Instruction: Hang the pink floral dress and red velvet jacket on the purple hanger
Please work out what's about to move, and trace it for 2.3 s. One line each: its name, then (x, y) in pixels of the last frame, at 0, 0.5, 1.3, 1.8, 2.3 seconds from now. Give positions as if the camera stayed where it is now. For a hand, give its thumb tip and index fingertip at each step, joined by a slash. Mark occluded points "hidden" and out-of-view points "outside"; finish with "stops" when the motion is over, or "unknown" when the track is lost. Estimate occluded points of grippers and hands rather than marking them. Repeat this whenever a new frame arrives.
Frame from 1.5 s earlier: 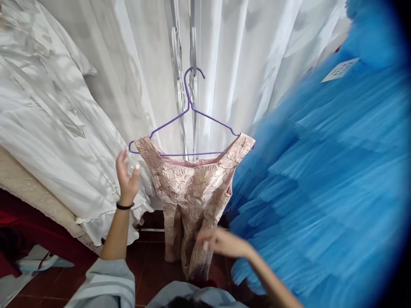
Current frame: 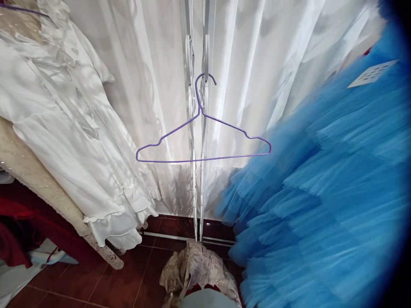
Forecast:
pink floral dress: hidden hidden (184, 258) (172, 238) (197, 213)

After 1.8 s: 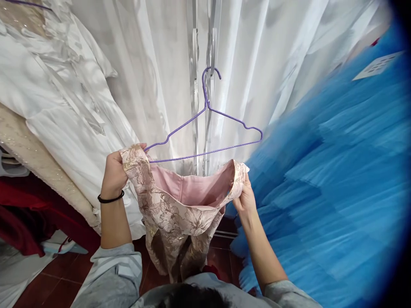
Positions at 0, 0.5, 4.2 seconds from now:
pink floral dress: (181, 224) (203, 203) (195, 248)
left hand: (147, 156)/(143, 147) (157, 144)/(152, 144) (164, 170)/(164, 164)
right hand: (231, 177)/(235, 165) (266, 148)/(264, 147) (228, 209)/(219, 175)

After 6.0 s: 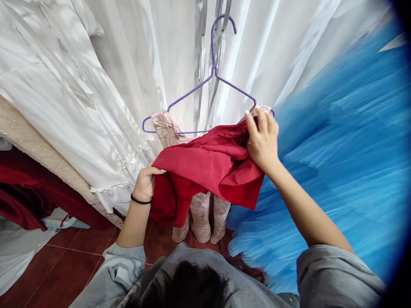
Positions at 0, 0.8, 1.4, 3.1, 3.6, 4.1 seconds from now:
red velvet jacket: (205, 169) (210, 165) (201, 178) (117, 139) (117, 146) (168, 119)
left hand: (165, 169)/(172, 156) (151, 140)/(150, 136) (144, 156)/(149, 152) unknown
right hand: (254, 134)/(248, 112) (296, 95)/(275, 96) (261, 137)/(244, 134) (100, 88)/(86, 72) (141, 81)/(135, 79) unknown

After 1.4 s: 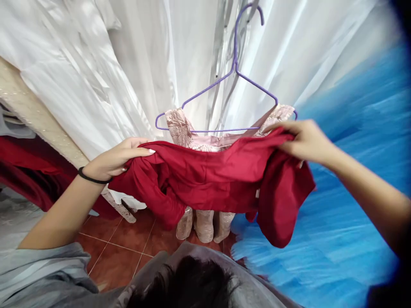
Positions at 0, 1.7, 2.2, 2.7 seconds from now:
red velvet jacket: (212, 180) (128, 134) (129, 140) (182, 116)
right hand: (280, 141)/(260, 136) (116, 82)/(103, 66) (155, 76)/(150, 74) unknown

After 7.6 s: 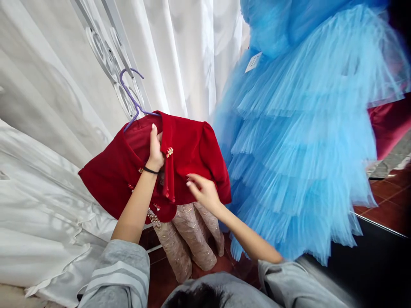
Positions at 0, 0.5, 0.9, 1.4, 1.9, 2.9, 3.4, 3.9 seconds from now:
right hand: (191, 183)/(190, 173) (239, 155)/(238, 153) (210, 190)/(208, 194) (190, 221)/(196, 226) (178, 179)/(178, 169) (151, 200)/(145, 191) (186, 210)/(188, 203) (196, 200)/(197, 205)

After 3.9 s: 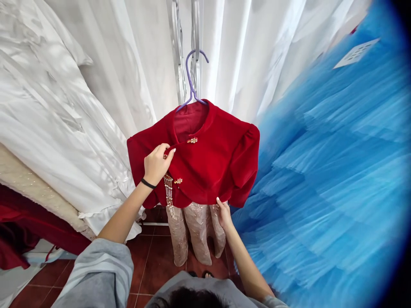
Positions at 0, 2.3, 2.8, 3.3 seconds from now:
pink floral dress: (196, 224) (191, 194) (192, 192) (194, 191)
left hand: (172, 150)/(170, 149) (164, 199)/(162, 199) (166, 197)/(166, 195) (131, 145)/(126, 134)

